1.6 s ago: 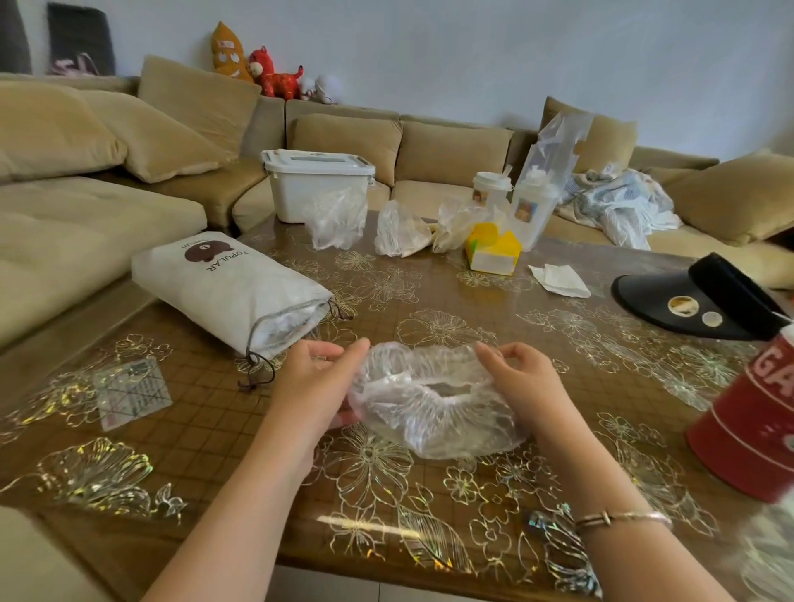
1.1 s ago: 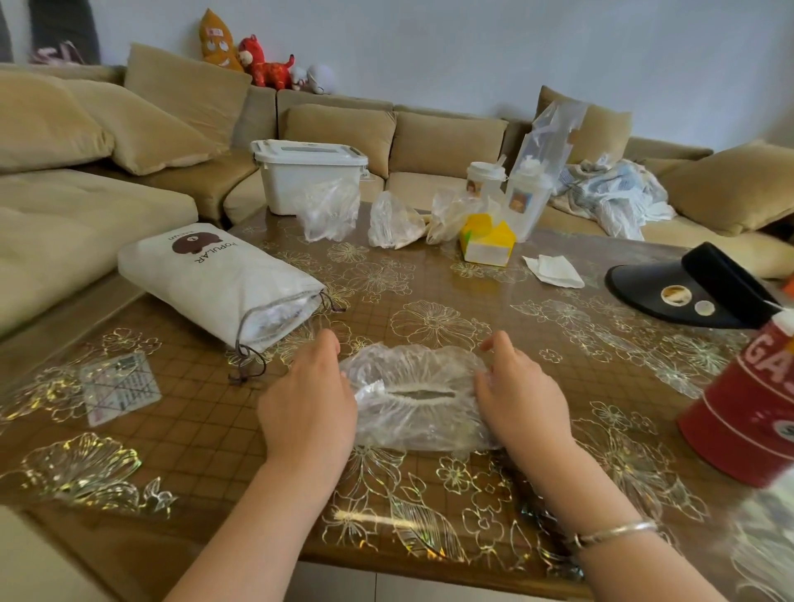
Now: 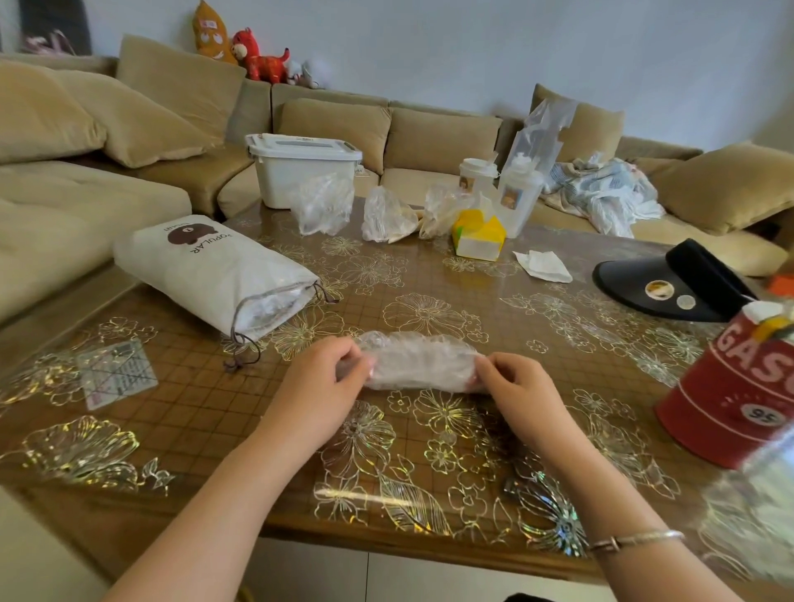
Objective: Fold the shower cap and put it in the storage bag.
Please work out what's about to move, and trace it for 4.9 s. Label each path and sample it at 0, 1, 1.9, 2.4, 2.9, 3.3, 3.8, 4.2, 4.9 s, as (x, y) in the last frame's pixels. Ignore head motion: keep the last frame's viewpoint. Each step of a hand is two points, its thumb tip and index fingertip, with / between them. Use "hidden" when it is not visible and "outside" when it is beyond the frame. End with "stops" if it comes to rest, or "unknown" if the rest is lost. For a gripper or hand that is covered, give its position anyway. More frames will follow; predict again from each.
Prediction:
clear plastic shower cap: (419, 362) (415, 365) (390, 366) (385, 377) (374, 353) (370, 354) (365, 353) (374, 368) (387, 360)
left hand: (371, 355)/(365, 375) (352, 325)/(340, 329) (371, 345)/(359, 323) (363, 359)/(387, 342) (374, 343)/(356, 336) (352, 343)/(348, 328) (344, 348)/(324, 318) (381, 323)/(375, 337) (388, 350)/(381, 316)
right hand: (476, 353)/(473, 388) (456, 338)/(460, 354) (426, 395)/(428, 321) (411, 406)/(400, 397) (389, 351)/(396, 333) (389, 355)/(373, 353) (377, 383)/(362, 348) (385, 378)/(401, 388) (399, 350)/(408, 338)

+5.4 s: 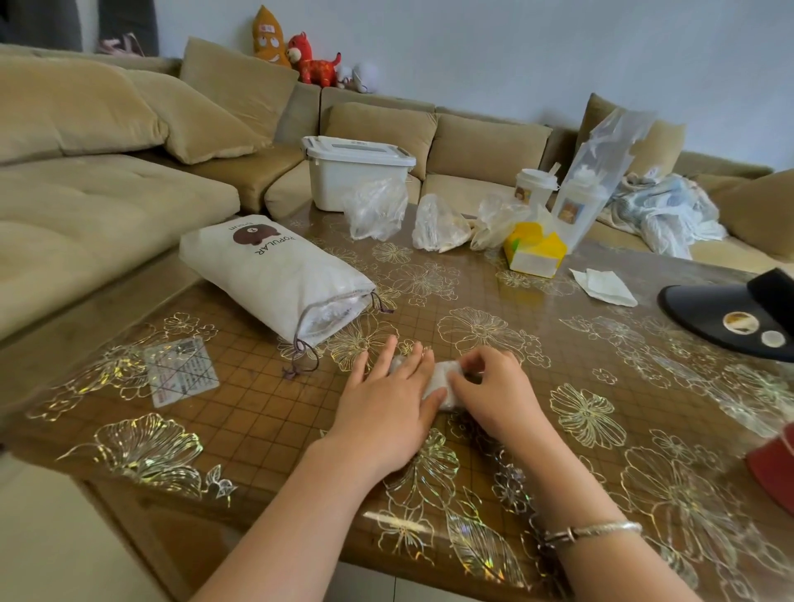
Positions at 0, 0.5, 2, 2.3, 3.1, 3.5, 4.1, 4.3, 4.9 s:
clear plastic shower cap: (440, 382) (414, 362) (336, 351) hidden hidden hidden hidden hidden hidden
clear plastic shower cap: (439, 225) (439, 225) (439, 225) (439, 225) (439, 225) (439, 225) (452, 229) (473, 226) (535, 344)
white drawstring storage bag with bear print: (278, 278) (278, 278) (356, 290) (359, 291) (350, 299) stops
left hand: (441, 381)/(432, 339) (345, 340)/(293, 318) (314, 297)/(318, 312) (313, 322)/(306, 342) (388, 291)/(399, 282) (437, 226)/(449, 227) (432, 207)/(441, 199) (484, 187)/(463, 162) (538, 331)/(549, 318)
right hand: (452, 370)/(456, 367) (436, 364)/(431, 344) (351, 364)/(298, 313) (326, 353)/(319, 343) (491, 324)/(443, 296) (492, 244)/(464, 229) (483, 228)/(466, 213) (534, 201)/(504, 174) (562, 341)/(563, 338)

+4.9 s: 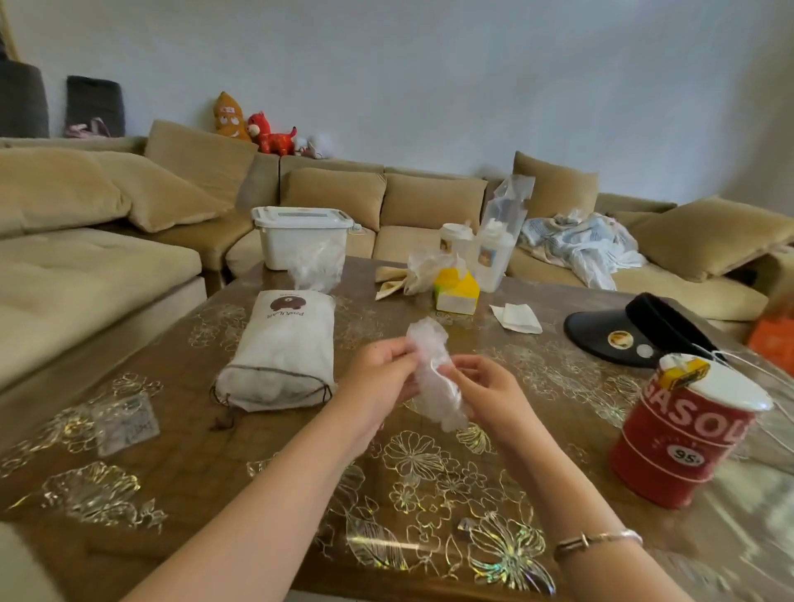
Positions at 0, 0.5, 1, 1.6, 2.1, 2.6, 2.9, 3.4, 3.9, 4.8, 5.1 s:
clear plastic shower cap: (435, 372) (419, 394) (404, 425) (418, 402) (416, 406) (414, 438) (426, 438) (415, 421) (408, 428) (415, 465) (399, 431)
left hand: (418, 361)/(429, 350) (379, 356)/(377, 361) (371, 358)/(376, 373) (373, 404)/(378, 396) (353, 361)/(355, 384) (372, 391)/(357, 378) (419, 440)/(406, 428) (371, 407)/(369, 433) (358, 393)/(350, 391) (425, 400)/(417, 405) (378, 397)/(376, 380)
right hand: (434, 367)/(440, 365) (459, 356)/(457, 365) (414, 383)/(409, 418) (452, 376)/(463, 372) (454, 384)/(453, 402) (457, 410)/(476, 394) (439, 484)/(426, 436) (454, 410)/(454, 447) (446, 400)/(461, 401) (446, 380)/(439, 394) (450, 404)/(462, 352)

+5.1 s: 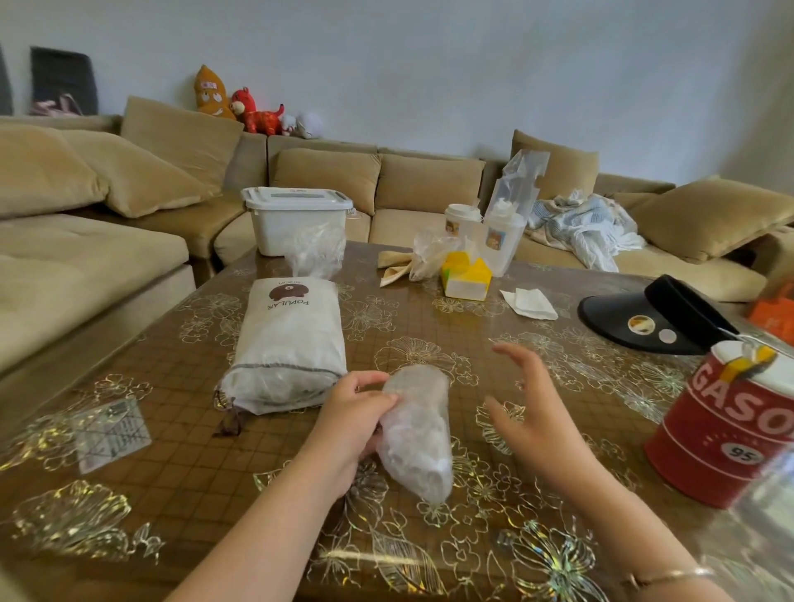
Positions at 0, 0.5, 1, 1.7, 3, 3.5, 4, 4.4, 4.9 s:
clear plastic shower cap: (417, 429) (426, 427) (423, 404) (415, 405) (415, 414) (417, 421) (270, 394) hidden hidden
left hand: (397, 394)/(393, 376) (397, 401)/(407, 381) (430, 390)/(412, 404) (390, 400)/(393, 386) (386, 390)/(392, 395) (376, 384)/(368, 394) (224, 376)/(220, 386) (227, 376)/(207, 398) (244, 383)/(225, 395)
right hand: (478, 401)/(490, 343) (447, 465)/(431, 449) (430, 408)/(447, 390) (423, 437)/(415, 404) (433, 404)/(444, 396) (437, 416)/(419, 401) (281, 399)/(266, 383) (264, 398)/(259, 381) (295, 423)/(243, 379)

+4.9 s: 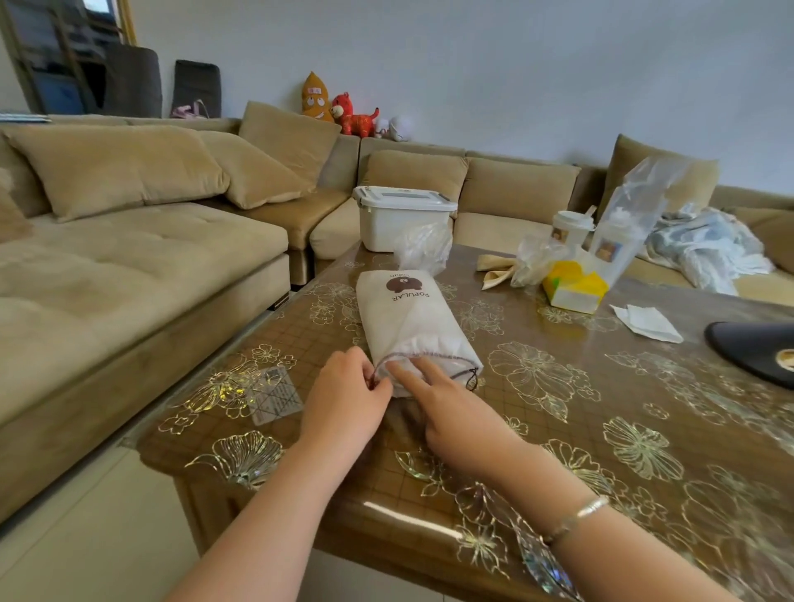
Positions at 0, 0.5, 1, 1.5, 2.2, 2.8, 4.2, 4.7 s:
clear plastic shower cap: (535, 261) (535, 261) (535, 261) (521, 258) (563, 390) (559, 395) (561, 451) (574, 429)
left hand: (386, 367)/(370, 375) (457, 341)/(452, 336) (473, 260)/(478, 259) (474, 257)/(481, 259) (568, 352)/(549, 341) (526, 343)/(517, 351) (505, 389)/(499, 404) (517, 372)/(517, 381)
right hand: (428, 411)/(384, 363) (549, 382)/(507, 348) (539, 284)/(522, 267) (526, 267)/(522, 264) (597, 395)/(627, 370) (607, 375)/(574, 370) (605, 430)/(614, 426) (628, 410)/(621, 420)

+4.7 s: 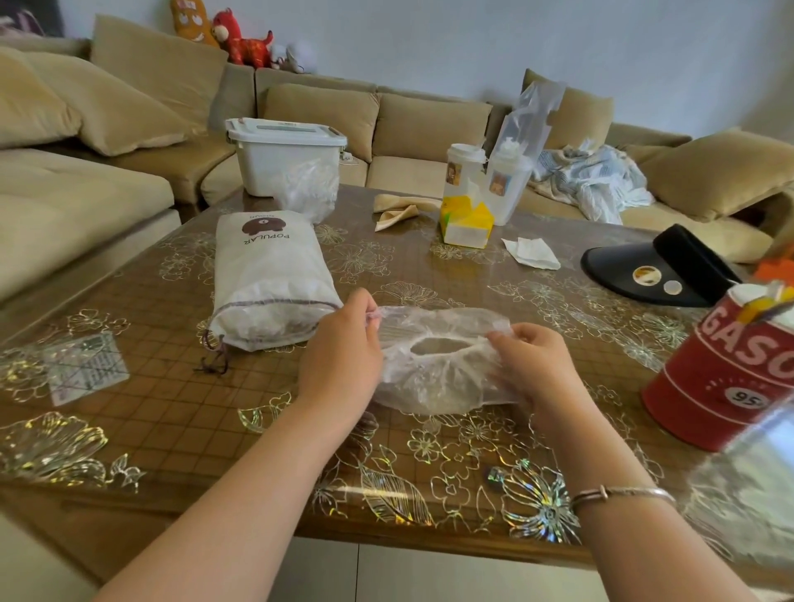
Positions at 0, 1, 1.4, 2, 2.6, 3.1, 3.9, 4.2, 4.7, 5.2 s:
clear plastic shower cap: (438, 360) (427, 382) (433, 379) (425, 361) (417, 374) (425, 414) (407, 356) (413, 364) (402, 340) (395, 334)
left hand: (375, 309)/(376, 318) (390, 328)/(382, 310) (435, 413)/(405, 374) (372, 326)/(366, 366) (349, 342)/(348, 319) (457, 346)/(439, 332) (394, 343)/(377, 315) (399, 345)/(411, 344) (405, 342)/(389, 339) (378, 335)/(382, 329)
right hand: (488, 334)/(483, 346) (464, 335)/(477, 335) (463, 431)/(455, 391) (478, 339)/(489, 370) (462, 357)/(484, 369) (472, 345)/(475, 345) (442, 394)/(422, 375) (438, 401)/(419, 390) (416, 338)/(428, 333) (400, 349)/(398, 347)

